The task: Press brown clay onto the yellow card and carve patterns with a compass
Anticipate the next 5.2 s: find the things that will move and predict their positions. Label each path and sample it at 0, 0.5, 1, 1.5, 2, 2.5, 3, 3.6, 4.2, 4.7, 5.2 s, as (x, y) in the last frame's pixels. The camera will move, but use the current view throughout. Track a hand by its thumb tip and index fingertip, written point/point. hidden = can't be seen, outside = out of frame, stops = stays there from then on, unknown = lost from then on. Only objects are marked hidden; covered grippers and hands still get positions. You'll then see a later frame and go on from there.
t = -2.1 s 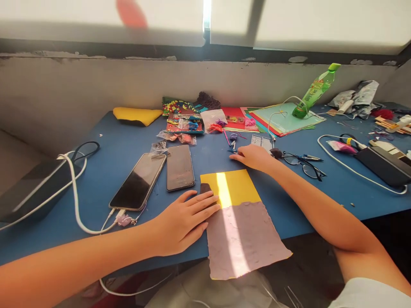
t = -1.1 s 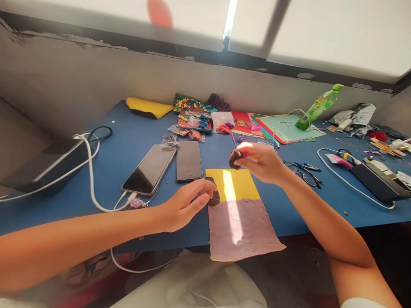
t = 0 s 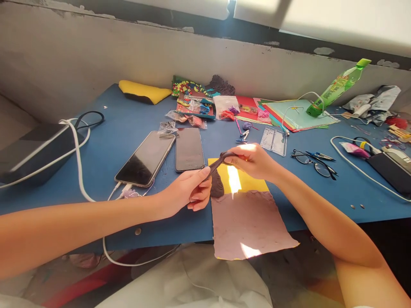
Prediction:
dark brown clay piece: (217, 163) (210, 173) (212, 181) (217, 174) (209, 190) (220, 186) (225, 167) (221, 183) (222, 183) (225, 168) (219, 181)
left hand: (216, 166)/(199, 188) (207, 158)/(212, 196) (221, 172)/(211, 200) (221, 175)/(195, 198) (205, 175)/(217, 206) (231, 187)/(215, 202) (219, 170)/(206, 188) (215, 166)/(218, 179) (229, 183)/(214, 199) (218, 178)/(213, 191) (224, 176)/(220, 199)
right hand: (224, 158)/(229, 166) (212, 188)/(207, 170) (211, 187)/(206, 179) (221, 164)/(221, 163) (211, 195)/(188, 174) (214, 192)/(199, 185) (227, 164)/(223, 163) (221, 186)/(211, 149) (216, 186)/(222, 185) (228, 156)/(232, 157) (213, 189)/(200, 169)

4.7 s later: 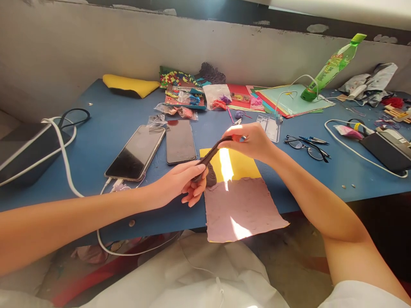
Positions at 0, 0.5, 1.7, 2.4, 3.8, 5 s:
dark brown clay piece: (210, 155) (203, 167) (204, 177) (202, 174) (205, 167) (186, 174)
left hand: (207, 167)/(202, 179) (208, 162)/(208, 186) (207, 165)/(203, 195) (216, 174)/(200, 193) (210, 165)/(208, 173) (202, 160)/(196, 174)
right hand: (215, 144)/(221, 145) (201, 177)/(187, 158) (199, 189)/(198, 176) (202, 189)/(199, 175) (206, 170)/(203, 168) (224, 143)/(224, 147)

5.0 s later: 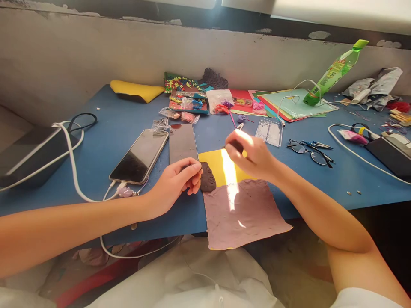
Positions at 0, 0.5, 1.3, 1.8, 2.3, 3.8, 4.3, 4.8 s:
dark brown clay piece: (188, 178) (191, 175) (188, 187) hidden hidden hidden hidden (223, 115)
small dark brown clay lump: (237, 147) hidden hidden hidden (267, 132) stops
left hand: (204, 164)/(198, 178) (209, 173)/(208, 176) (205, 164)/(185, 201) (209, 175)/(170, 200) (205, 171)/(194, 185) unknown
right hand: (226, 148)/(227, 152) (243, 111)/(260, 129) (265, 118)/(260, 113) (257, 113)/(260, 114) (268, 101)/(265, 100) unknown

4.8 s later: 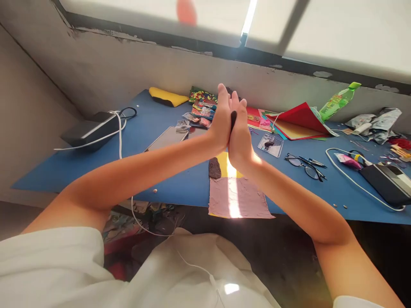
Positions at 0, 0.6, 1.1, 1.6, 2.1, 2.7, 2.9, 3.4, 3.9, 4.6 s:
dark brown clay piece: (233, 120) (225, 145) (234, 144) (234, 151) (231, 160) stops
left hand: (220, 106)/(245, 104) (226, 121)/(229, 145) (240, 142)/(233, 153) (222, 163)/(226, 167) (222, 168)/(228, 168) (221, 175)/(232, 174) (221, 174)/(235, 173) (224, 179)/(233, 171) (223, 177)/(233, 171) (224, 180)/(234, 175)
right hand: (240, 104)/(236, 82) (236, 129)/(226, 123) (240, 132)/(237, 138) (239, 161)/(235, 163) (235, 171)/(234, 173) (236, 166)/(233, 166) (244, 160)/(238, 163) (246, 162)/(239, 166) (239, 169)/(239, 176) (240, 167)/(249, 179)

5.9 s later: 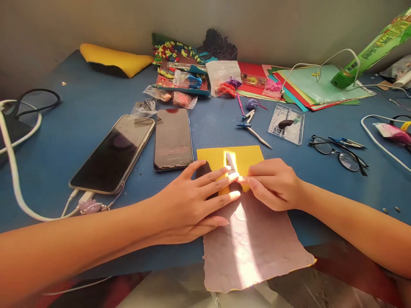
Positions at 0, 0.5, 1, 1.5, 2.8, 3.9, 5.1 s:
left hand: (227, 217)/(239, 196) (228, 220)/(236, 187) (229, 220)/(234, 183) (230, 218)/(233, 181) (218, 199)/(227, 173) (220, 203)/(227, 175) (220, 203)/(229, 175)
right hand: (251, 177)/(251, 192) (243, 161)/(227, 157) (242, 167)/(229, 165) (248, 183)/(253, 197) (217, 185)/(216, 156) (225, 181)/(219, 145) (240, 173)/(223, 159)

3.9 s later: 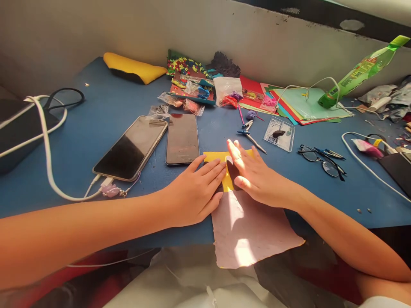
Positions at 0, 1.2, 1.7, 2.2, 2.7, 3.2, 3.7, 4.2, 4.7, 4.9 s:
left hand: (222, 192)/(228, 171) (222, 193)/(230, 172) (222, 192)/(229, 171) (222, 191)/(228, 172) (221, 192)/(229, 171) (221, 192)/(234, 176) (221, 194)/(233, 176) (222, 193)/(232, 182) stops
right hand: (227, 175)/(223, 146) (240, 169)/(225, 158) (227, 182)/(223, 161) (226, 180)/(223, 159) (249, 169)/(232, 147) (246, 182)/(229, 169) (251, 181)/(235, 180) (259, 185)/(242, 187) (255, 186)/(244, 190) (255, 186)/(248, 195)

